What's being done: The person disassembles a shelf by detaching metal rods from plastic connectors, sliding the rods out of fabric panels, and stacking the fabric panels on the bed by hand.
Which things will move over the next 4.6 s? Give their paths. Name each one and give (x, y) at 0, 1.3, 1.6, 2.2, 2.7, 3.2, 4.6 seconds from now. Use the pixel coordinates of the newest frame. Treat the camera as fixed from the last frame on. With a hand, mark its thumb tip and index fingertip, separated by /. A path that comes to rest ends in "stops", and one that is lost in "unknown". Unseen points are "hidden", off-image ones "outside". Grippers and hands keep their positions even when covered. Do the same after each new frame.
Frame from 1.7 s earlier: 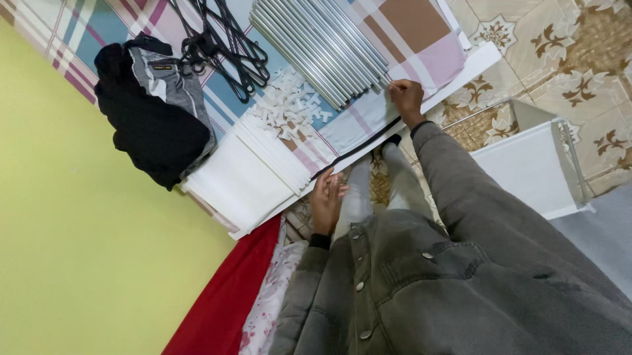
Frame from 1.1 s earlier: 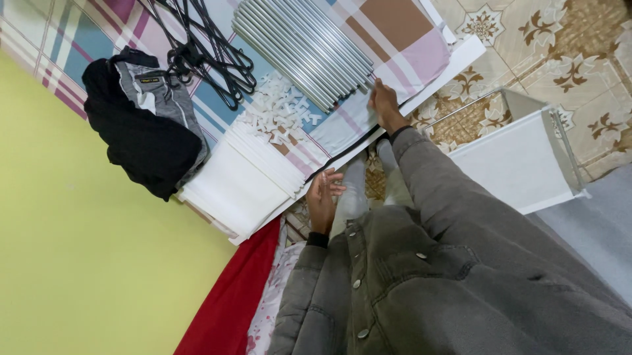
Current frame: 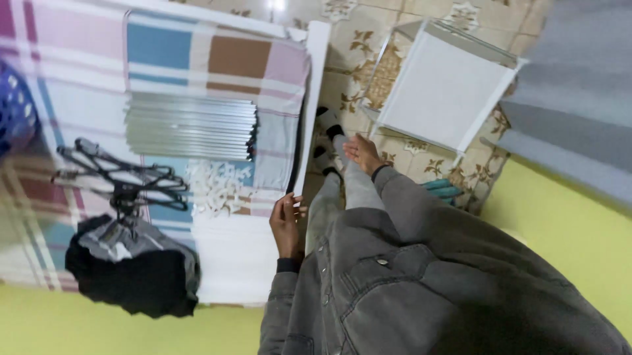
white fabric shelf frame with metal rods: (434, 84) (434, 84) (434, 84) (434, 84) (453, 67) (453, 70) (507, 153)
single white fabric panel with rods and connectors: (446, 91) (446, 91) (446, 91) (446, 91) (461, 67) (492, 86) (607, 204)
left hand: (287, 200)/(294, 195) (359, 195)/(362, 190) (405, 162)/(406, 158) (390, 166)/(389, 164) (396, 173)/(394, 171) (394, 200)/(394, 196) (401, 220)/(396, 201)
right hand: (356, 128)/(347, 134) (417, 171)/(409, 172) (401, 137)/(399, 141) (380, 97)/(377, 96) (378, 93)/(378, 94) (440, 129)/(432, 130) (533, 297)/(512, 280)

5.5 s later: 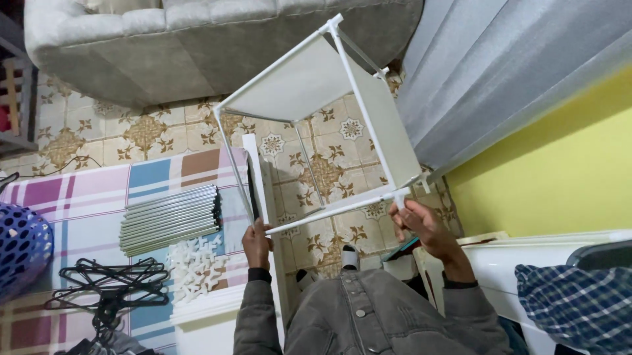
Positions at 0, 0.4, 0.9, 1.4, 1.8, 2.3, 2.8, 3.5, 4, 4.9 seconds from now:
white fabric shelf frame with metal rods: (314, 133) (325, 139) (317, 143) (318, 144) (316, 143) (308, 145) (298, 142) (273, 151) (297, 177) (305, 163)
single white fabric panel with rods and connectors: (383, 123) (374, 131) (368, 129) (369, 131) (369, 133) (361, 134) (359, 124) (348, 136) (371, 176) (376, 143)
left hand: (257, 221)/(268, 230) (252, 225)/(269, 240) (249, 228)/(266, 246) (246, 227)/(264, 246) (243, 228)/(261, 245) (235, 230)/(255, 246) (230, 231)/(248, 246) (229, 250)/(240, 264) (240, 260)/(244, 276) (224, 230)/(237, 215)
right hand: (403, 211)/(392, 216) (385, 216)/(374, 230) (380, 223)/(370, 239) (381, 228)/(373, 244) (380, 231)/(370, 246) (373, 229)/(365, 245) (382, 224)/(371, 239) (403, 179)/(406, 162) (414, 113)/(396, 115) (397, 169)/(389, 167)

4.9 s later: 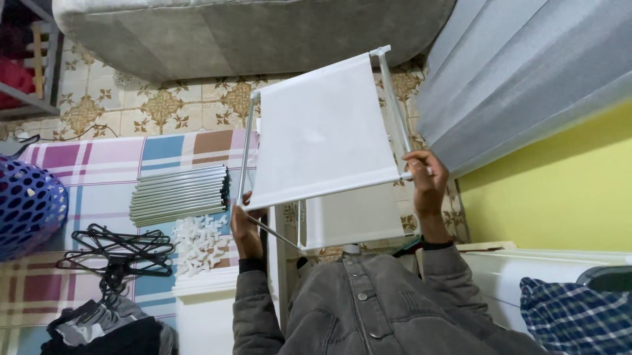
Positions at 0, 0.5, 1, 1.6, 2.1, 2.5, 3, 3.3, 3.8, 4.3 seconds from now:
white fabric shelf frame with metal rods: (321, 148) (299, 166) (292, 178) (293, 174) (292, 174) (286, 176) (300, 157) (304, 154) (298, 180) (299, 164)
single white fabric panel with rods and connectors: (395, 133) (379, 152) (373, 160) (375, 161) (378, 161) (373, 159) (380, 148) (386, 133) (371, 146) (373, 141)
left hand: (236, 207)/(249, 194) (201, 231)/(208, 221) (203, 237)/(215, 234) (202, 235)/(210, 232) (204, 233)/(214, 229) (198, 234)/(210, 231) (214, 231)/(221, 231) (231, 223)/(244, 217) (186, 213)/(217, 211) (183, 239)/(230, 227)
right hand: (415, 161)/(406, 159) (359, 224)/(354, 224) (354, 227)/(354, 234) (355, 224)/(355, 233) (360, 223)/(360, 233) (370, 214)/(370, 224) (392, 201)/(391, 185) (409, 202)/(404, 183) (394, 202)/(395, 182) (437, 169)/(392, 171)

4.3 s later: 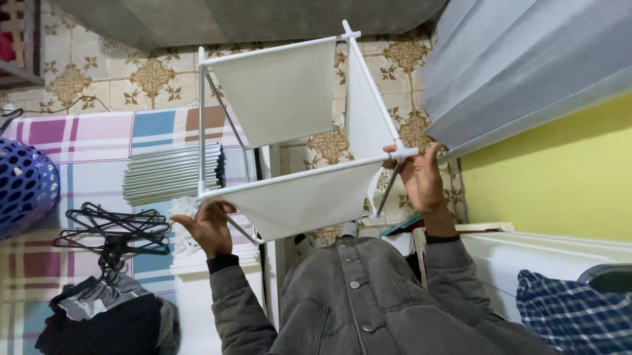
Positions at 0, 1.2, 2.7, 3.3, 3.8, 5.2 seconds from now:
white fabric shelf frame with metal rods: (291, 143) (280, 163) (289, 163) (279, 135) (250, 129) (260, 142)
single white fabric panel with rods and connectors: (370, 118) (362, 134) (371, 139) (370, 127) (355, 97) (360, 130)
left hand: (173, 223)/(222, 209) (181, 203)/(195, 214) (185, 202)/(196, 213) (187, 212)/(199, 218) (170, 205)/(186, 192) (186, 253)/(205, 256)
right hand: (438, 148)/(390, 150) (363, 184)/(358, 199) (369, 198)/(363, 209) (387, 190)/(377, 188) (385, 193)/(381, 181) (382, 176)/(378, 164)

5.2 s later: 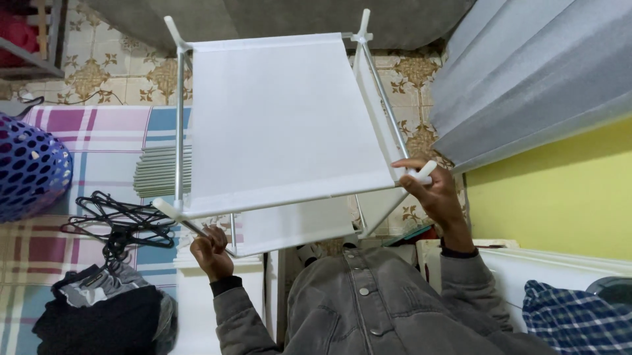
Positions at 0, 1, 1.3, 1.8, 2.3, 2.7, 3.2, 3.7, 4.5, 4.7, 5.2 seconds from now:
white fabric shelf frame with metal rods: (281, 138) (288, 168) (264, 183) (238, 194) (198, 200) (143, 250) (117, 303) outside outside outside outside
single white fabric panel with rods and connectors: (380, 133) (353, 143) (353, 147) (397, 138) (359, 149) (283, 181) (224, 230) (170, 269) (155, 294) (156, 283) (160, 249)
left hand: (198, 242)/(214, 248) (200, 229)/(204, 226) (184, 253)/(185, 248) (159, 278)/(160, 266) (124, 314)/(133, 305) outside outside outside outside outside outside
right hand: (401, 179)/(396, 168) (367, 188)/(376, 193) (384, 174)/(388, 178) (433, 159)/(435, 170) (383, 159)/(386, 166) (309, 186)/(316, 190) (253, 240)/(264, 235) (221, 280)/(227, 275) (204, 297)/(207, 294) (199, 284)/(203, 281) (203, 255)/(225, 245)

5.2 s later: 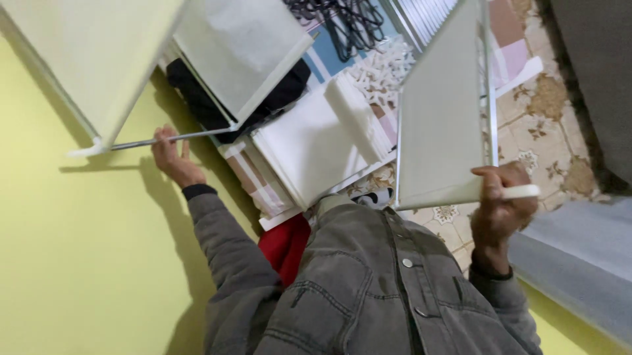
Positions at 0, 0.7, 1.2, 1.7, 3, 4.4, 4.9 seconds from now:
white fabric shelf frame with metal rods: (163, 59) (174, 33) stops
single white fabric panel with rods and connectors: (444, 113) (405, 125) (384, 141) (382, 150) (519, 119) (520, 217) (602, 250)
left hand: (159, 138)/(159, 128) (185, 122)/(180, 119) (238, 144)/(241, 140) (253, 144)/(258, 144) (474, 197)/(477, 207) (482, 172)/(467, 131) (584, 118)/(557, 118)
right hand: (493, 177)/(477, 180) (516, 175)/(481, 182) (485, 170)/(456, 172) (478, 170)/(455, 172) (540, 207)/(520, 198) outside outside

